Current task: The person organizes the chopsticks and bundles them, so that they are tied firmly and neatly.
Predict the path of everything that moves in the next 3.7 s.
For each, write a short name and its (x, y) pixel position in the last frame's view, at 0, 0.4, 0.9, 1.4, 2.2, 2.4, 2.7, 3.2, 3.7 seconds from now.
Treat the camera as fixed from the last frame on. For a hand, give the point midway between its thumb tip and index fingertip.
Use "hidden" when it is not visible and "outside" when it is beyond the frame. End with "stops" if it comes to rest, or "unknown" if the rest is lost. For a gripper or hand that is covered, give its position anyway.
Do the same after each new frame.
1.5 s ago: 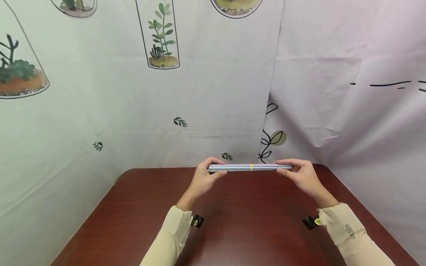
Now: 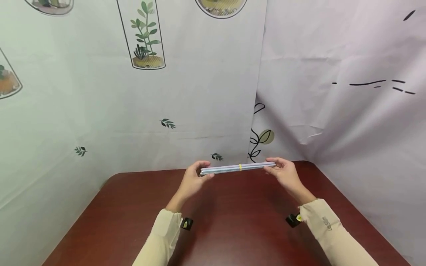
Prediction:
bundle of pastel chopsticks with yellow band: (238, 168) (240, 171) (238, 173) (234, 175) (231, 174) (229, 176) (229, 178) (229, 183) (230, 186)
left hand: (208, 171) (211, 175) (211, 176) (207, 178) (201, 175) (200, 178) (202, 181) (203, 187) (203, 190)
right hand: (263, 166) (265, 168) (263, 173) (258, 175) (255, 172) (253, 176) (252, 179) (251, 183) (252, 187)

